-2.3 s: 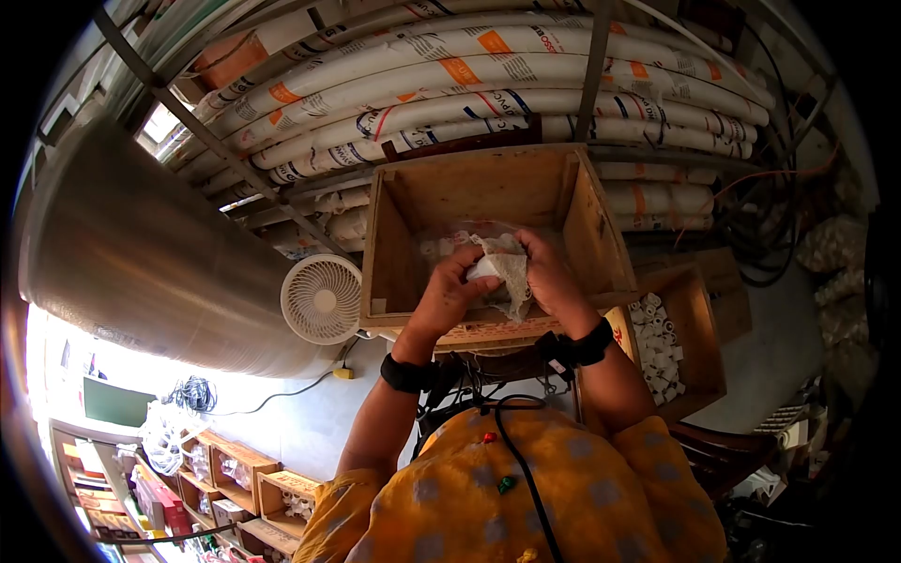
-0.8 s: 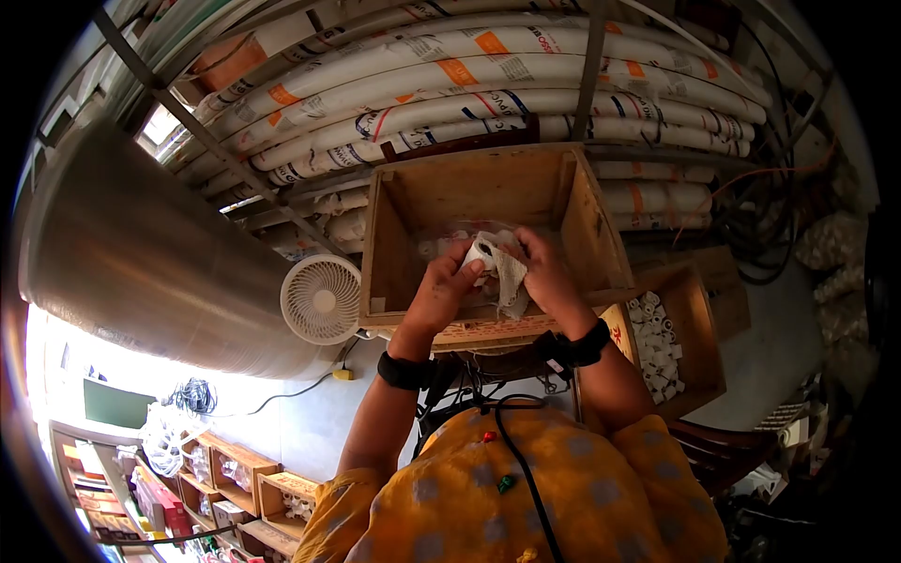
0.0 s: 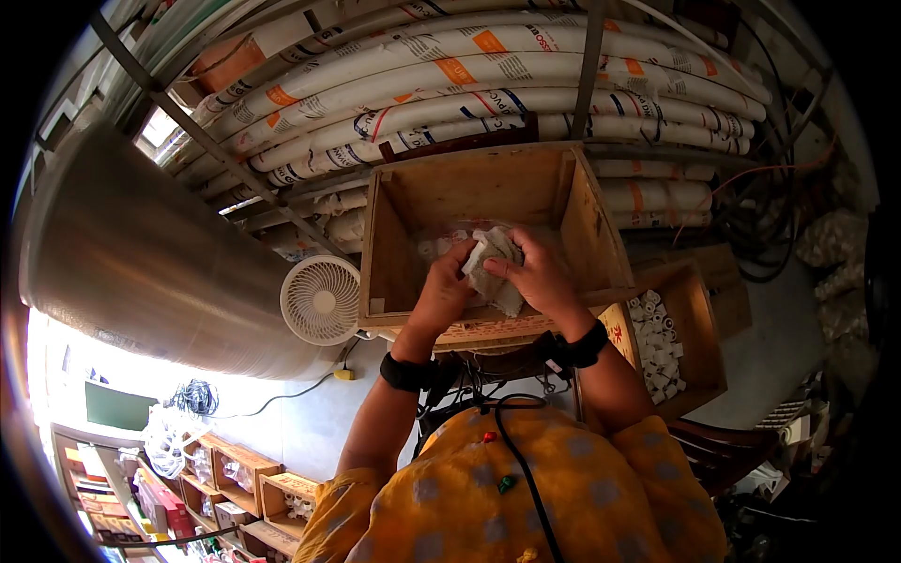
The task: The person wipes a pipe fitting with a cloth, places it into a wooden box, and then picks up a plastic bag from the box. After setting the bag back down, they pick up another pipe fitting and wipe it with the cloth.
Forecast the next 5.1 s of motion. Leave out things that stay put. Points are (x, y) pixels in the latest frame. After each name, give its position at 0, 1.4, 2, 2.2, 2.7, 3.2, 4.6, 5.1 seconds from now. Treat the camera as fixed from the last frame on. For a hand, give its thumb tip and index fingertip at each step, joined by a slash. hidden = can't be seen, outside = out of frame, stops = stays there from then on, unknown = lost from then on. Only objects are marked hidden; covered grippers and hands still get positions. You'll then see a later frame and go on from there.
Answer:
off-white wiping cloth: (497, 265) (502, 261) (504, 262) (501, 264) (509, 257) (507, 262) (506, 245) (501, 250)
right hand: (492, 254)/(492, 239) (495, 249)/(492, 240) (502, 246)/(499, 239) (495, 250)/(493, 238) (511, 238)/(509, 241) (503, 243)/(505, 246) (514, 240)/(510, 240) (497, 246)/(497, 237)

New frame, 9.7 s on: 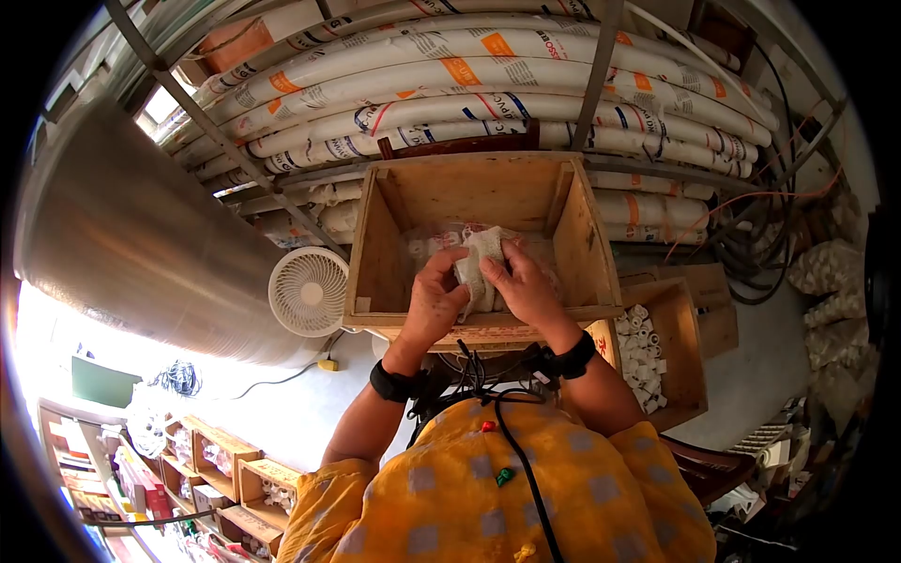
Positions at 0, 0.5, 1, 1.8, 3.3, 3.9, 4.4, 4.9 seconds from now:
off-white wiping cloth: (481, 262) (496, 260) (494, 265) (496, 264) (496, 256) (495, 249) (497, 252) (486, 251)
right hand: (487, 256)/(487, 259) (505, 254)/(504, 253) (497, 253)/(488, 247) (496, 259)/(489, 239) (486, 261)/(487, 252) (490, 261)/(490, 245) (496, 253)/(495, 244) (483, 263)/(481, 250)

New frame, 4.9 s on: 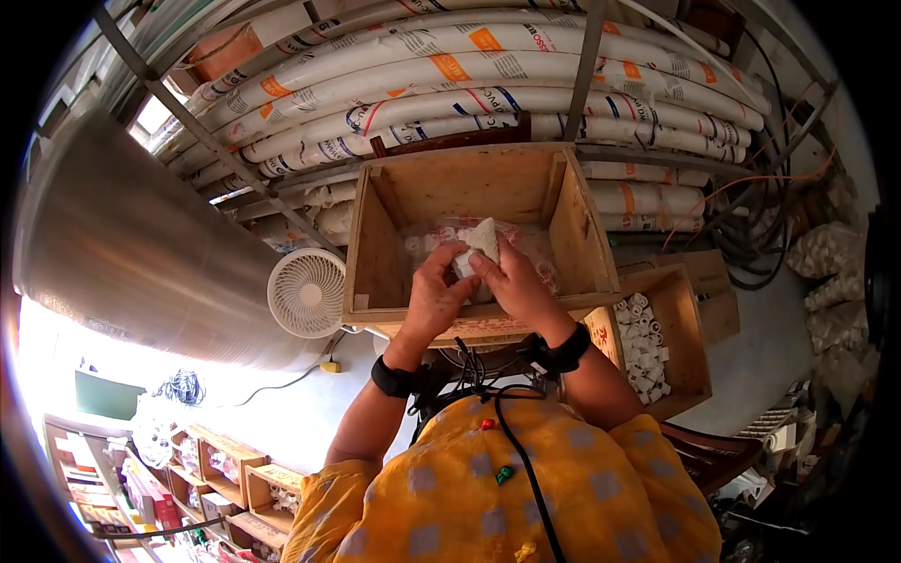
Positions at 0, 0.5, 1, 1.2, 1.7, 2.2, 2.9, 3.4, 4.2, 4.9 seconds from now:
white plastic pipe fitting: (466, 265) (475, 260) (480, 258) (472, 262) (490, 254) (490, 253) (493, 248) (481, 248) stops
off-white wiping cloth: (481, 242) (493, 243) (502, 238) (492, 238) (510, 239) (507, 244) (514, 234) (516, 228) (480, 233) (487, 234)
left hand: (477, 281)/(469, 250) (479, 277)/(470, 250) (481, 272)/(478, 253) (478, 275)/(474, 251) (473, 294)/(476, 256) outside (476, 248)/(469, 234) (482, 259)/(480, 241) (483, 269)/(479, 245) (484, 272)/(479, 245)
right hand: (478, 254)/(476, 241) (488, 243)/(484, 235) (499, 239)/(491, 230) (487, 244)/(483, 232) (514, 232)/(509, 228) (514, 231)/(506, 226) (515, 232)/(510, 226) (528, 227)/(513, 231) (494, 242)/(487, 233) (492, 241)/(490, 229)

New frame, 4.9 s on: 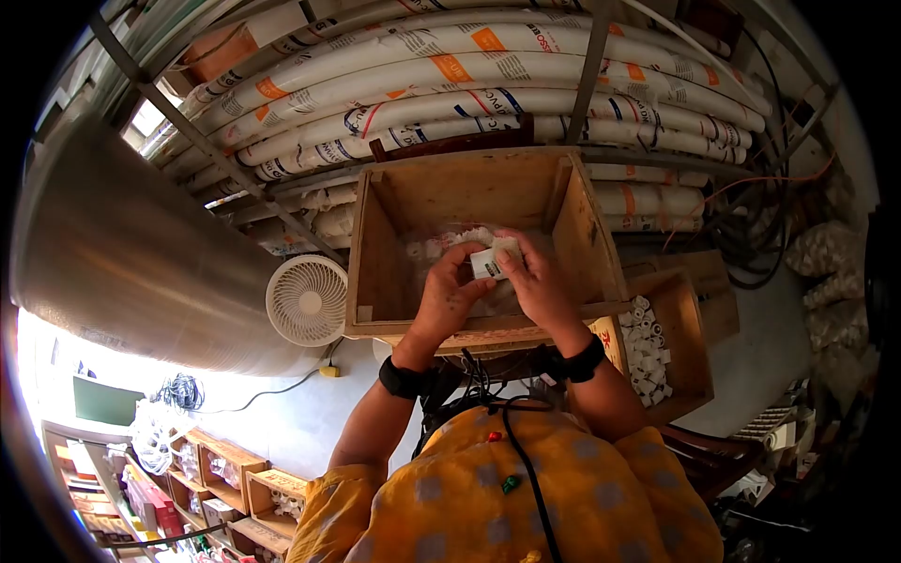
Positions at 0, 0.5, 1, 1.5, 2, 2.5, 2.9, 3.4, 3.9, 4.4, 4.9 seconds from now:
off-white wiping cloth: (496, 245) (515, 240) (505, 249) (515, 240) (496, 250) (504, 242) (499, 245) (519, 245) (496, 258) (505, 255) (504, 243)
left hand: (492, 283)/(487, 256) (497, 287)/(491, 255) (492, 283)/(485, 254) (498, 279)/(494, 258) (490, 285)/(485, 258) (492, 285)/(487, 255) (496, 284)/(487, 255) (492, 277)/(489, 253) (466, 250)/(484, 252) (476, 253)/(499, 264) (498, 282)/(495, 249)
right hand: (502, 253)/(498, 239) (525, 237)/(517, 233) (504, 250)/(501, 245) (531, 236)/(525, 231) (497, 255)/(495, 251) (515, 243)/(510, 242) (508, 249)/(502, 249) (535, 235)/(524, 239) (494, 275)/(494, 254) (496, 260)/(493, 252) (499, 253)/(501, 248)

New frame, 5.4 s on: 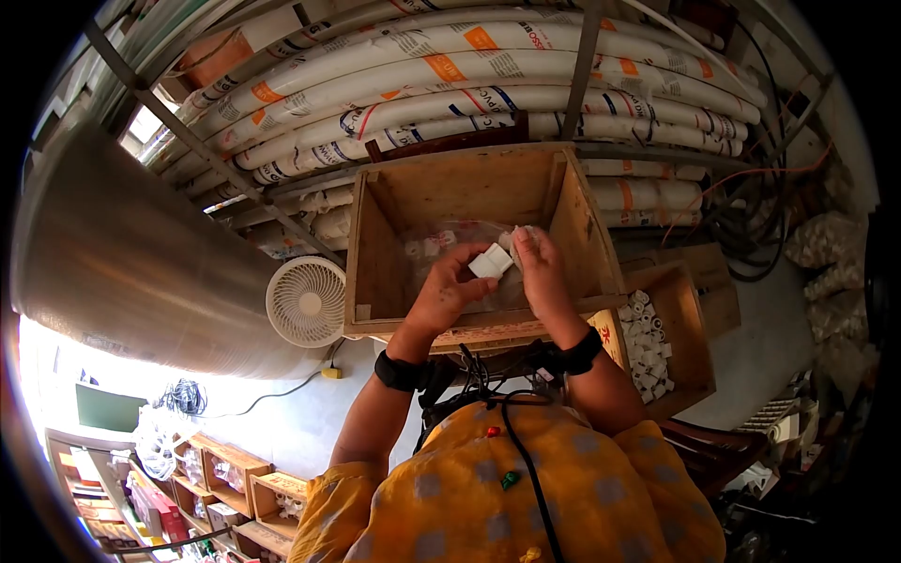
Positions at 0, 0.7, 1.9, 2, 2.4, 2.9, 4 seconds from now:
right hand: (517, 233)/(509, 235) (515, 238)/(507, 239) (499, 246)/(496, 247) (504, 245)/(500, 247) (506, 244)/(500, 248) (508, 242)/(500, 245) (497, 248)/(496, 245)

